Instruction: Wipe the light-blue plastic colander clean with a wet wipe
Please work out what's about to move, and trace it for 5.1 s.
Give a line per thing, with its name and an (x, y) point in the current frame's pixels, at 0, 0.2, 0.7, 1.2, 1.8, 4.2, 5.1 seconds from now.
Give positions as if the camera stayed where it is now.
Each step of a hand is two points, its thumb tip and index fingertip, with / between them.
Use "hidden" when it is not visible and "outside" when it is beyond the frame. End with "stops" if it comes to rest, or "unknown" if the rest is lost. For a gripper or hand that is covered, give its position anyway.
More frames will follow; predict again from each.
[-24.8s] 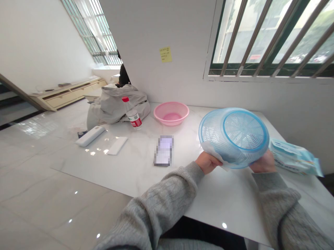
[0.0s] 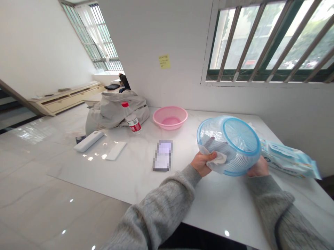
white wet wipe: (215, 158) (217, 158) (218, 160) (217, 158) (217, 158) (210, 154) (209, 156)
left hand: (217, 154)/(218, 147) (218, 155)/(218, 145) (219, 157)/(221, 147) (218, 154)/(221, 150) (217, 153)/(221, 151) (211, 146)/(216, 141) (211, 146)/(214, 145)

